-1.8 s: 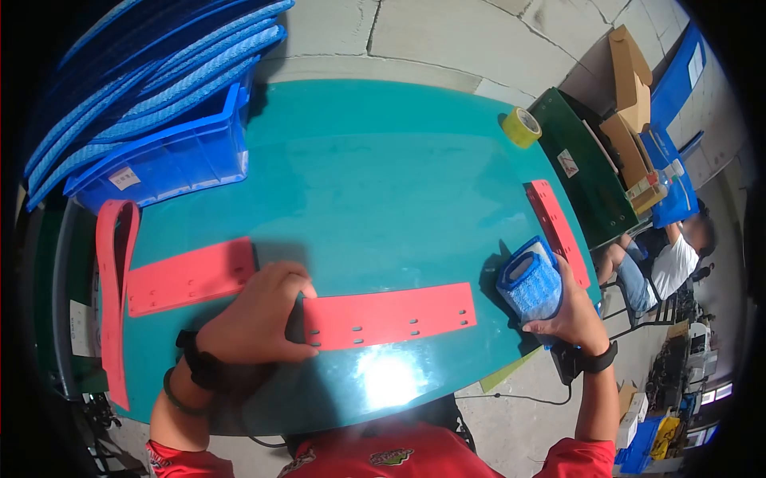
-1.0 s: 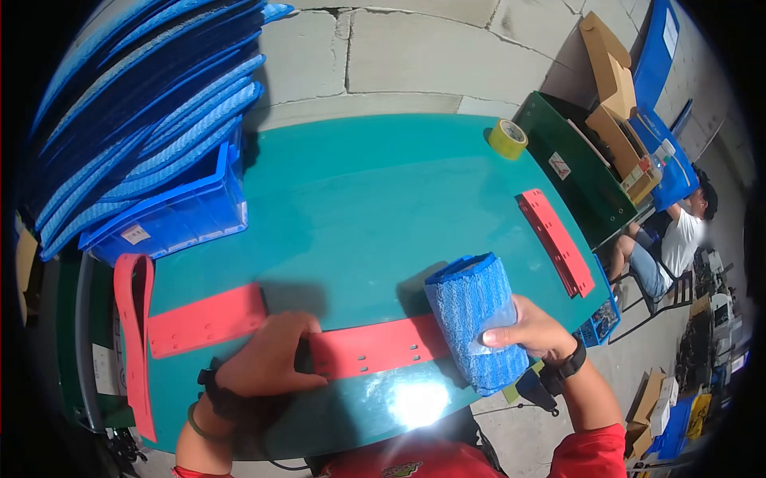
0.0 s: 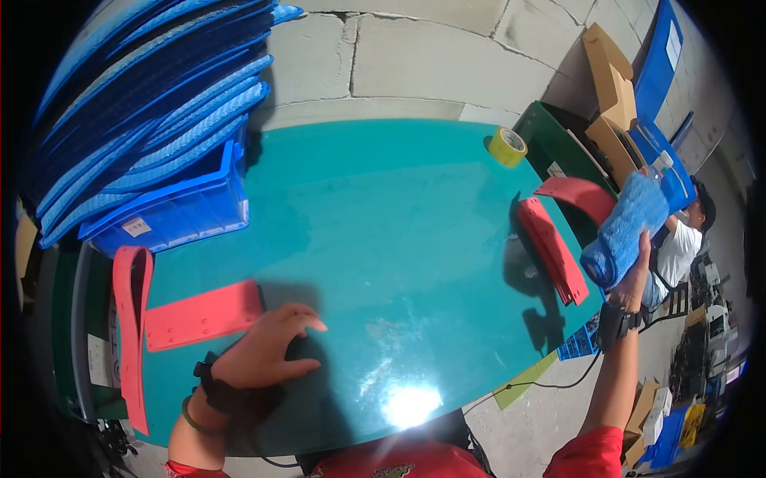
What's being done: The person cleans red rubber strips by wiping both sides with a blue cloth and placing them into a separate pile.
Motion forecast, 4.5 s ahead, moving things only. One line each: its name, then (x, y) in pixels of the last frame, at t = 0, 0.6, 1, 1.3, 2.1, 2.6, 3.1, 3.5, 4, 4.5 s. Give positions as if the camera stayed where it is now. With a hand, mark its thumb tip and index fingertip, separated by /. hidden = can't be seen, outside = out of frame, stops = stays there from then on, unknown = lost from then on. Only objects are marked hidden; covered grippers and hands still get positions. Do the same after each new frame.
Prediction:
rolled blue cloth: (625, 229) (600, 286) (558, 306) (513, 310) (479, 308) (472, 314) (491, 349) (460, 343) (465, 324) (557, 326)
red rubber strip: (583, 195) (552, 245) stops
red rubber strip: (202, 315) (199, 317) (205, 315) (216, 312) (334, 334) stops
left hand: (314, 369)/(319, 328) (242, 328)/(238, 305) (237, 342)/(214, 290) (253, 339)/(223, 286) (454, 360)/(450, 340) (456, 377)/(445, 356) (450, 392)/(428, 363) (445, 403)/(427, 329) (427, 387)/(415, 311) (285, 363)/(269, 301)
right hand: (643, 234)/(622, 219) (610, 276)/(597, 271) (588, 311)/(560, 295) (551, 312)/(519, 296) (502, 355)/(473, 301) (510, 333)/(477, 296) (482, 377)/(504, 317) (474, 383)/(490, 305) (430, 402)/(473, 303) (595, 358)/(543, 282)

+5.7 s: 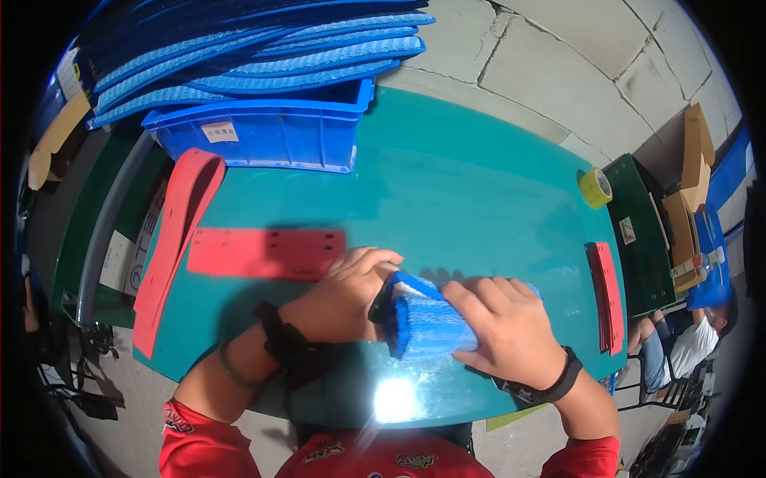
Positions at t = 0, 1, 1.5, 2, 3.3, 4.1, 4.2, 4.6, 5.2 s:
rolled blue cloth: (440, 318) (525, 311) (518, 312) (545, 307) (496, 327) (531, 328) (545, 323) (468, 328) (600, 335)
red rubber strip: hidden (468, 313) (466, 314) (463, 313) (445, 311) (466, 313) (464, 313) (407, 305) (464, 312)
right hand: (463, 351)/(447, 291) (538, 342)/(536, 283) (534, 340)/(533, 285) (560, 333)/(563, 285) (518, 346)/(508, 298) (546, 345)/(545, 300) (559, 341)/(560, 297) (495, 341)/(474, 303) (600, 349)/(601, 314)

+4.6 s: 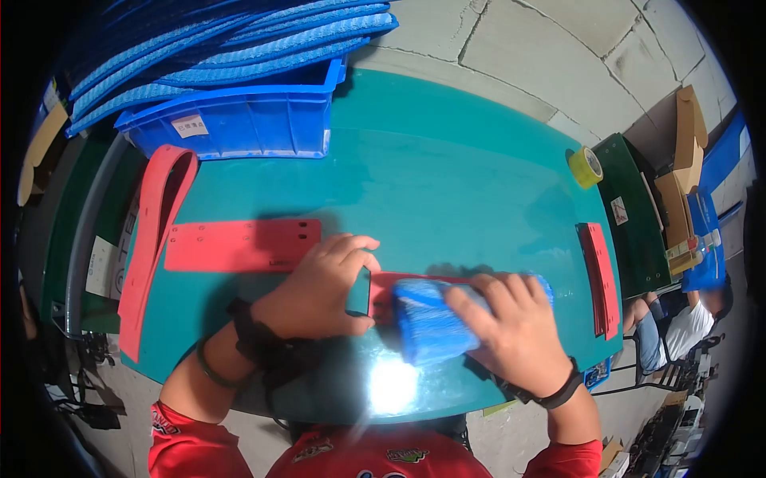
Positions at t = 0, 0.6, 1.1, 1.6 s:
rolled blue cloth: (452, 318) (595, 320) (559, 325) (560, 332)
red rubber strip: (388, 294) (449, 300) (459, 300) (458, 323)
left hand: (364, 319)/(374, 269) (372, 328)/(377, 272) (388, 312)/(392, 281) (379, 310)/(392, 309)
right hand: (482, 331)/(457, 291) (596, 336)/(595, 298) (590, 333)/(552, 292) (585, 349)/(549, 302)

